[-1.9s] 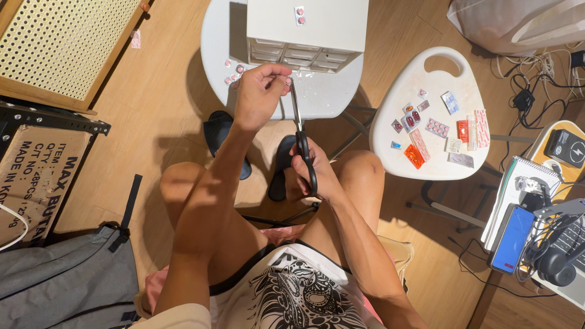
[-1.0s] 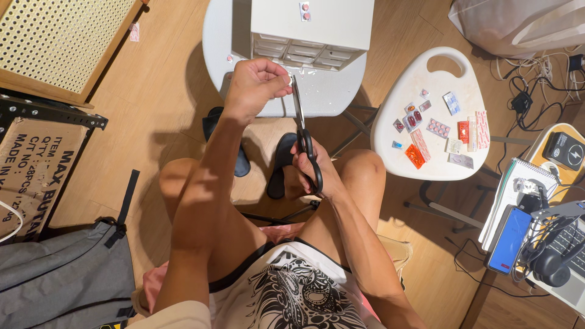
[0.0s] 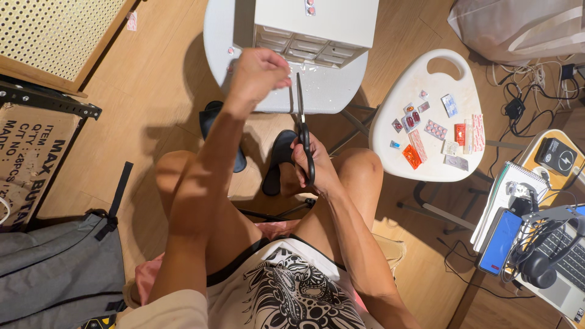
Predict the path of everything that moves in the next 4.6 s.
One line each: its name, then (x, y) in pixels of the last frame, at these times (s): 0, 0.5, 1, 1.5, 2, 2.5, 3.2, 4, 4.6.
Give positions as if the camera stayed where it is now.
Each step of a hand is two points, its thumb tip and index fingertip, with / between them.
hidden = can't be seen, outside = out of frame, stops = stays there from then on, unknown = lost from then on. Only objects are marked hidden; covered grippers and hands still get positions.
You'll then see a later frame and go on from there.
single pink pill blister piece: (289, 75) (237, 53) hidden hidden hidden hidden hidden hidden hidden
single pink pill blister piece: hidden (277, 83) (275, 82) (283, 79) (291, 75) stops
left hand: (287, 70)/(287, 66) (234, 52)/(232, 48) (275, 89)/(274, 76) (268, 78)/(272, 77) (287, 74)/(291, 71) (291, 74)/(294, 69) (291, 75)/(292, 72) (291, 73)/(293, 72) (289, 72)/(289, 68)
right hand: (299, 146)/(294, 148) (305, 147)/(297, 149) (306, 145)/(298, 148) (304, 146)/(297, 149) (312, 151)/(297, 149) (309, 152)/(296, 148) (303, 151)/(296, 150) (307, 146)/(295, 148) (306, 147)/(295, 148)

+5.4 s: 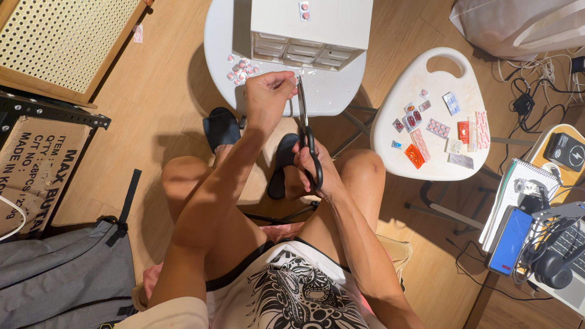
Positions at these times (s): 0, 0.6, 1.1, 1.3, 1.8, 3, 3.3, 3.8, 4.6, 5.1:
single pink pill blister piece: (297, 81) (294, 81) (294, 78) (294, 78) (297, 80) (291, 78) (294, 78) (295, 80) (296, 80) (230, 57)
left hand: (293, 79)/(294, 73) (293, 80)/(292, 69) (291, 78)/(289, 75) (292, 79)/(292, 69) (293, 80)/(294, 74) (286, 78)/(287, 75) (288, 78)/(292, 71) (291, 79)/(293, 75) (293, 80)/(295, 76) (225, 57)/(225, 53)

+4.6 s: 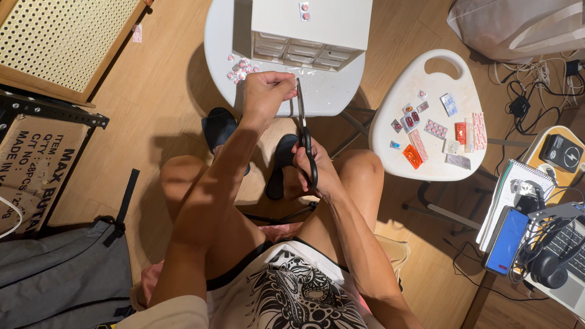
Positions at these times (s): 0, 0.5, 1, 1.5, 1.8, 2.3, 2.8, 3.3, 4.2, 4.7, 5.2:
black-handled scissors: (304, 133) (309, 132) (306, 139) (312, 136) (316, 138) (322, 136) (324, 137) (318, 134) (308, 131) stops
single pink pill blister piece: (296, 81) (231, 58) hidden hidden hidden hidden hidden hidden hidden hidden hidden
two-pill pink blister strip: (304, 11) (304, 11) (304, 11) (304, 11) (304, 11) (287, 29) (269, 48) (283, 74) (296, 84) stops
left hand: (293, 81)/(295, 77) (226, 58)/(225, 54) (238, 76)/(235, 67) (321, 247)/(322, 231) (349, 266)/(352, 247) (322, 52)/(328, 15) (306, 56)/(303, 46) (281, 79)/(286, 75) (294, 86)/(293, 78) stops
right hand: (301, 148)/(296, 151) (300, 147)/(299, 150) (289, 155)/(299, 151) (294, 154)/(303, 151) (298, 155)/(305, 151) (305, 152)/(312, 150) (307, 153)/(310, 153) (301, 154)/(304, 155) (298, 154)/(296, 148) stops

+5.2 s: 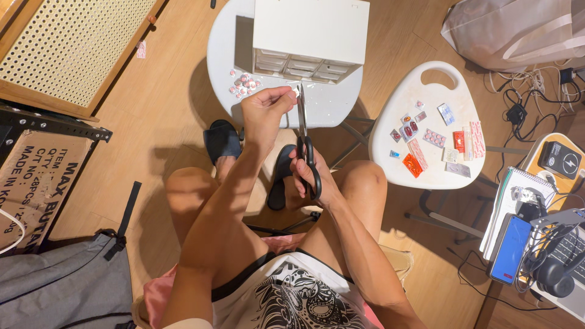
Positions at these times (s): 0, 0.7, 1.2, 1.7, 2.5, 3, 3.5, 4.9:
left hand: (291, 95)/(291, 88) (290, 93)/(289, 87) (290, 95)/(288, 90) (292, 95)/(290, 91) (287, 94)/(287, 88) (286, 95)/(283, 86) (280, 90)/(283, 81) (282, 87)/(283, 81)

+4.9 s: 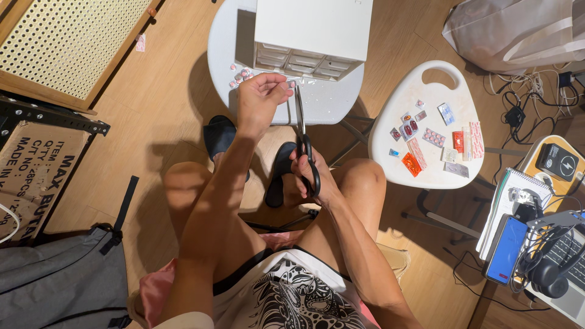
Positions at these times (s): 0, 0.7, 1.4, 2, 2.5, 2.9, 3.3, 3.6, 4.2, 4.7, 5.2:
black-handled scissors: (303, 139) (301, 140) (300, 141) (293, 139) (284, 140) (291, 138) (293, 139) (295, 138) stops
two-pill pink blister strip: (292, 85) (291, 88) (294, 91) (282, 93) (269, 94) (268, 87) (274, 87) (281, 89) (283, 88) (286, 89) (288, 90)
left hand: (284, 85)/(285, 79) (287, 86)/(288, 81) (288, 88)/(290, 85) (278, 91)/(278, 89) (267, 94)/(268, 91) (265, 87)/(269, 81) (273, 86)/(277, 81) (279, 91)/(280, 86) (280, 84)/(278, 80) (285, 85)/(284, 84) (287, 87)/(287, 87)
right hand: (305, 157)/(293, 158) (302, 159)/(292, 159) (301, 161)/(293, 160) (291, 158)/(287, 160) (282, 158)/(281, 161) (292, 157)/(285, 158) (296, 158)/(285, 158) (297, 159)/(287, 157) stops

